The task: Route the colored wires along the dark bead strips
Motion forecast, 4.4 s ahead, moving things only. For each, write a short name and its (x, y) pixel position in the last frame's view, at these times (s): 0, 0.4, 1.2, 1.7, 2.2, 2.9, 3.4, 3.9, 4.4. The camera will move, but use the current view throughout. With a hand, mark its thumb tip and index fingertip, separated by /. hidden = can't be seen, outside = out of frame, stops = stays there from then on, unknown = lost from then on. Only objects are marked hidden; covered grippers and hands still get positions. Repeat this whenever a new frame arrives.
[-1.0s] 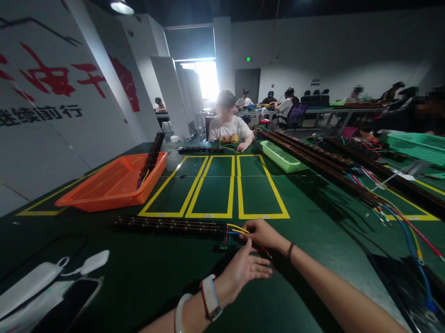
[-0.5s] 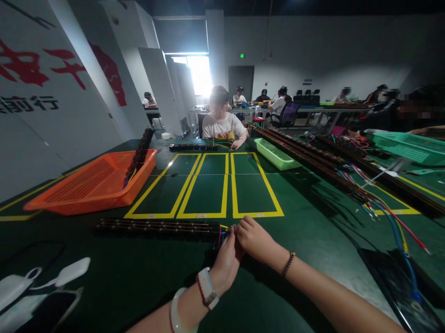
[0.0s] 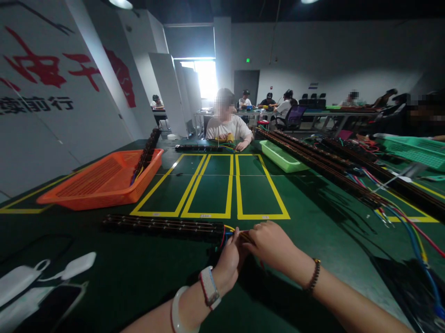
bundle of colored wires: (235, 233) (240, 232) (241, 234) (241, 232) (244, 232) (242, 232) (242, 226) stops
left hand: (241, 228)/(246, 232) (241, 228)/(248, 231) (241, 228)/(251, 232) (241, 228)/(251, 228) (242, 230)/(250, 236) (244, 231)/(249, 235) (261, 242)/(265, 264) (259, 239)/(263, 260) (254, 237)/(259, 248)
right hand: (245, 243)/(252, 241) (255, 226)/(257, 228) (256, 260)/(249, 242) (253, 238)/(256, 240) (255, 225)/(258, 231) (256, 254)/(248, 250) (256, 240)/(248, 235) (254, 233)/(249, 231) (243, 232)/(243, 226)

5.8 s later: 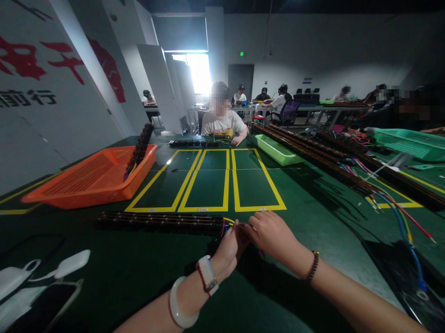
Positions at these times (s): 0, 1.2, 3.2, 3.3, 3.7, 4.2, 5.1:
bundle of colored wires: (232, 225) (238, 223) (244, 230) (244, 229) (241, 223) (241, 222) (237, 217)
left hand: (241, 221)/(244, 225) (240, 221)/(246, 222) (241, 222)/(248, 229) (242, 221)/(248, 230) (242, 222)/(247, 228) (246, 223)/(256, 231) (259, 235)/(261, 256)
right hand: (246, 226)/(252, 230) (253, 239)/(250, 229) unknown

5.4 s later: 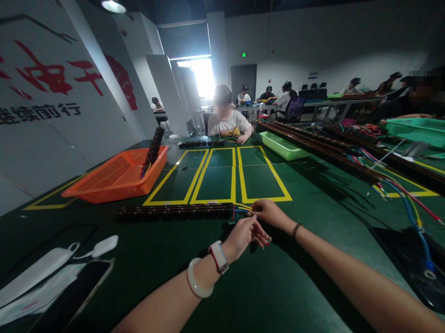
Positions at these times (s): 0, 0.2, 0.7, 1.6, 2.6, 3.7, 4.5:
bundle of colored wires: (245, 210) (244, 211) (241, 213) (249, 217) (252, 218) (250, 216) (247, 215)
left hand: (258, 215)/(264, 231) (257, 213)/(266, 228) (251, 213)/(254, 216) (247, 212)/(255, 217) (248, 212)/(256, 214) (249, 213)/(258, 218) (258, 216)/(267, 243)
right hand: (249, 213)/(250, 212) (256, 211)/(252, 213) (253, 219)/(253, 220) (257, 229)/(262, 226) (257, 207)/(267, 212) (253, 213)/(266, 215) (266, 224)/(264, 232)

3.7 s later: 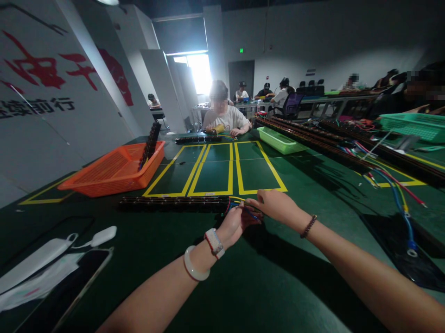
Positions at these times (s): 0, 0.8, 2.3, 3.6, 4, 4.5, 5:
left hand: (244, 203)/(252, 207) (252, 204)/(261, 229) (244, 201)/(252, 204) stops
right hand: (248, 202)/(261, 204) (261, 212)/(259, 221) (248, 204)/(244, 202) (256, 199)/(255, 199) (255, 201)/(257, 204) (254, 199)/(258, 200) (251, 209)/(264, 217)

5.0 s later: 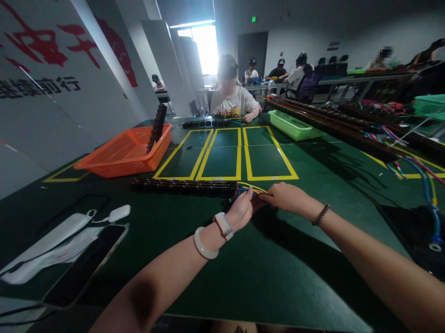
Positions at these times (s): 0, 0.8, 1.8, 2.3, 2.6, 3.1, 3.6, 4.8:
left hand: (253, 187)/(261, 189) (258, 190)/(265, 195) (260, 190)/(272, 208) (266, 193)/(271, 212) (268, 195)/(270, 208) (272, 196)/(268, 203) (274, 197)/(269, 206) (258, 188)/(270, 195)
right hand: (260, 195)/(273, 203) (262, 186)/(276, 191) (271, 198)/(267, 206) (269, 193)/(267, 197) (263, 183)/(265, 185) (261, 184)/(263, 189) (264, 183)/(265, 188) (260, 189)/(261, 194)

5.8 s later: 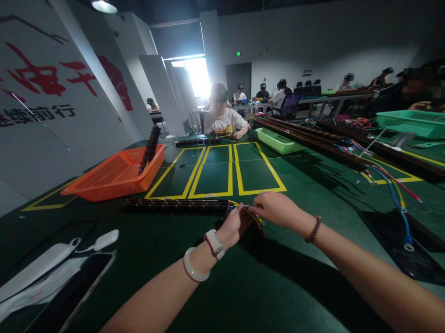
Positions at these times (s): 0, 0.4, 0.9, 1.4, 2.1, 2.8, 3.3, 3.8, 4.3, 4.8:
left hand: (245, 203)/(250, 207) (244, 202)/(250, 207) (245, 204)/(251, 208) (246, 203)/(251, 207) (246, 203)/(252, 208) (250, 206)/(251, 210) (246, 204)/(256, 211) (256, 218)/(263, 232) (260, 218)/(259, 239) (261, 216)/(259, 238)
right hand: (250, 208)/(258, 211) (257, 211)/(261, 215) (258, 197)/(261, 199) (249, 208)/(258, 207) (260, 201)/(260, 203) (250, 223)/(250, 214) (260, 214)/(253, 216) (260, 213)/(256, 218) (253, 209)/(252, 212) (247, 206)/(246, 206)

